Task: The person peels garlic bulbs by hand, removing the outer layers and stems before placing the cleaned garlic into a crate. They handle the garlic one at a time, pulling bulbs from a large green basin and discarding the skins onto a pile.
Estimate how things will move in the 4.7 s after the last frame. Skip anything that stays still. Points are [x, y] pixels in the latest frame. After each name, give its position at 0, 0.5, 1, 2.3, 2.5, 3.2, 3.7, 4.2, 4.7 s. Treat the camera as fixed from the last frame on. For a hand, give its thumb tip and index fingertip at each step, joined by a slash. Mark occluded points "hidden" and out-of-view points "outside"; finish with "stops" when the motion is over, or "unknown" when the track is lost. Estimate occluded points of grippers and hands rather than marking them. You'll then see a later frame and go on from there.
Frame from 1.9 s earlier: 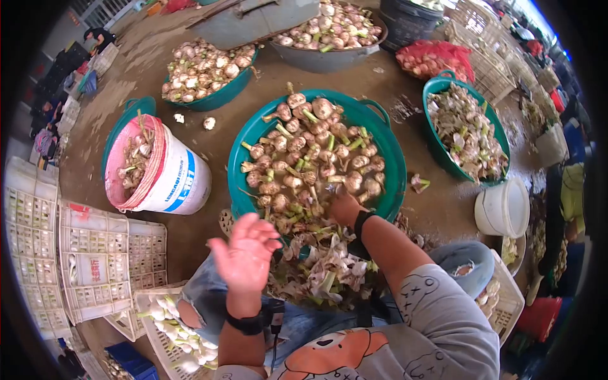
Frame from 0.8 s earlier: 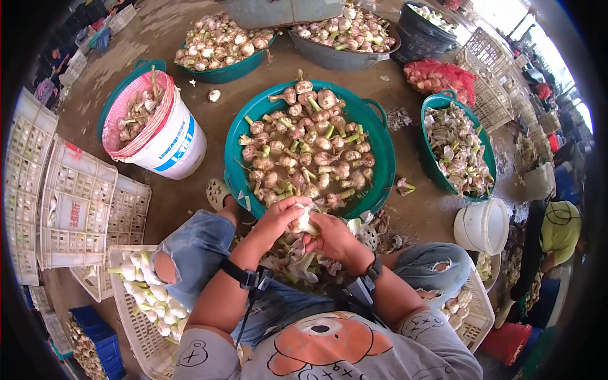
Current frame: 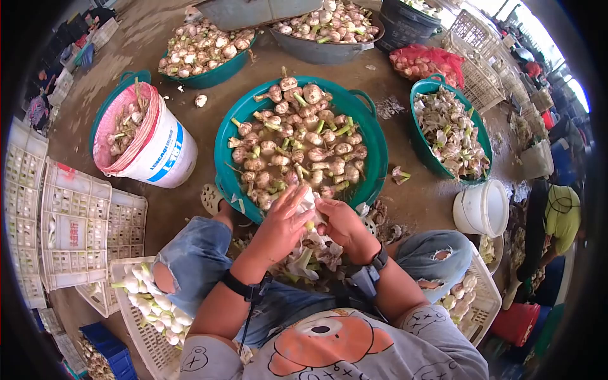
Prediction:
garlic bulb: [306, 202] [263, 196] hidden hidden hidden hidden hidden hidden hidden
garlic bulb: hidden hidden hidden [284, 206] [283, 207] [319, 197] [255, 200] [259, 206] [178, 229]
left hand: [304, 224]/[310, 202] [244, 188]/[261, 188] [190, 194]/[248, 181] [283, 193]/[286, 198] [283, 197]/[287, 201] [301, 217]/[307, 198] [241, 189]/[259, 184] [243, 189]/[257, 186] [175, 205]/[184, 200]
right hand: [320, 196]/[309, 201] [377, 210]/[364, 212] [335, 193]/[337, 188] [290, 221]/[299, 223] [294, 213]/[297, 216] [328, 199]/[316, 198] [385, 217]/[373, 207] [296, 247]/[309, 261] [299, 249]/[307, 237]

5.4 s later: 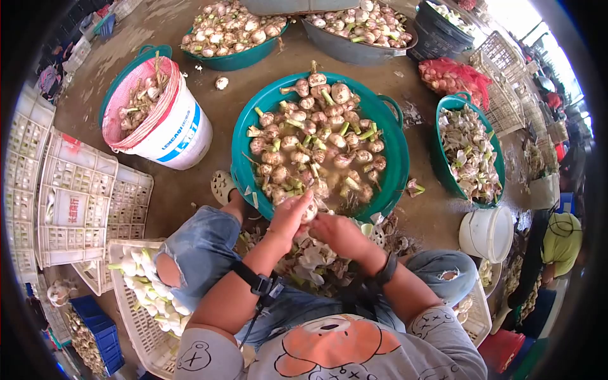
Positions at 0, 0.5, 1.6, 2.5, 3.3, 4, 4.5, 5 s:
garlic bulb: [307, 211] [307, 215] [290, 187] [294, 207] hidden hidden hidden hidden
garlic bulb: hidden hidden hidden hidden [309, 199] [313, 215] [336, 211] [276, 195]
left hand: [308, 194]/[310, 200] [309, 200]/[312, 206] [275, 185]/[284, 183] [278, 184]/[283, 197] [315, 198]/[297, 188] [318, 212]/[317, 206] [322, 233]/[330, 217] [259, 182]/[277, 183]
right hand: [317, 224]/[316, 225] [317, 228]/[317, 232] [348, 248]/[337, 251] [333, 265]/[332, 259] [323, 191]/[328, 174] [326, 220]/[320, 231] [341, 210]/[330, 213] [423, 230]/[414, 220]

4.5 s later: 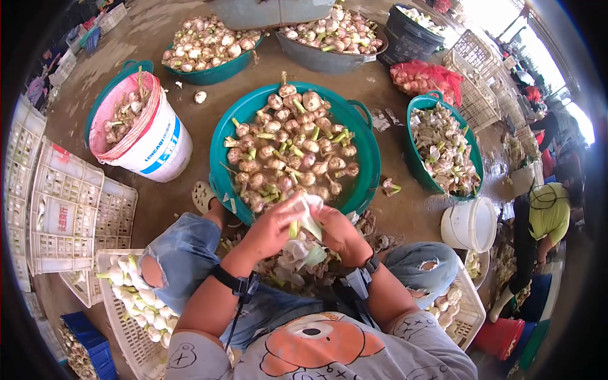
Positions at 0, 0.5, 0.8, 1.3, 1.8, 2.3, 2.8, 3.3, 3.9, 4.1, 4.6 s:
garlic bulb: [307, 208] [250, 196] [281, 208] [141, 243] hidden hidden hidden hidden hidden hidden hidden
garlic bulb: hidden hidden hidden hidden [302, 197] [285, 212] [285, 222] [296, 211] [285, 196] [288, 197] [266, 195]
left hand: [294, 229]/[301, 213] [234, 184]/[251, 185] [257, 190]/[261, 196] [147, 206]/[161, 211] [273, 188]/[268, 187] [288, 210]/[284, 211] [286, 202]/[289, 196] [292, 220]/[305, 203] [279, 205]/[273, 198] [287, 216]/[289, 212] [248, 187]/[248, 195]
right hand: [312, 207]/[302, 211] [390, 217]/[380, 207] [300, 215]/[297, 225] [317, 242]/[323, 231] [304, 192]/[306, 193] [292, 231]/[299, 231] [292, 222]/[293, 221] [304, 207]/[299, 212] [315, 212]/[319, 216] [303, 208]/[307, 211] [305, 222]/[311, 229]

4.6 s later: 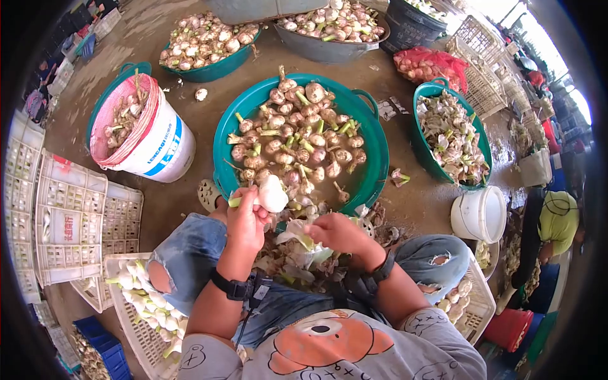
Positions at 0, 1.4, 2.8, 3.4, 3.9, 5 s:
garlic bulb: hidden [288, 223] [274, 195] [480, 277] hidden hidden
garlic bulb: hidden hidden hidden hidden [316, 182] [283, 217]
left hand: [252, 186]/[253, 194] [288, 197]/[281, 210] [256, 186]/[267, 186] [255, 187]/[268, 188] [286, 189]/[278, 186] [278, 197]/[301, 202]
right hand: [313, 220]/[320, 226] [293, 220]/[298, 219] [339, 223]/[330, 221] [418, 191]/[375, 184] [314, 193]/[315, 186] [302, 222]/[299, 219]

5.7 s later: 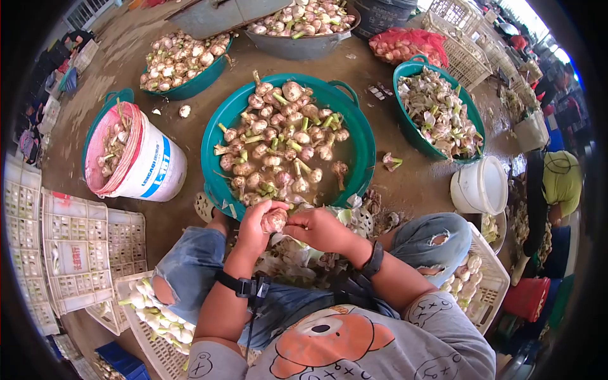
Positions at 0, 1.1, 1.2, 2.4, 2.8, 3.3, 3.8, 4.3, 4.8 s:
garlic bulb: [275, 220] [286, 206] [285, 207] [287, 215] [295, 219] [285, 208] [291, 212] [305, 214] [317, 215]
left hand: [267, 203]/[285, 204] [292, 215]/[287, 197] [289, 213]/[286, 198] [292, 220]/[290, 205] [292, 229]/[297, 201] [285, 220]/[282, 192] [293, 229]/[283, 203] [311, 227]/[289, 192] [330, 231]/[306, 202]
right hand: [288, 232]/[292, 232] [307, 214]/[305, 210] [306, 217]/[306, 213] [304, 215]/[305, 213] [314, 202]/[309, 203] [298, 220]/[304, 221] [304, 222]/[307, 231] [324, 226]/[325, 226] [333, 239]/[336, 236]

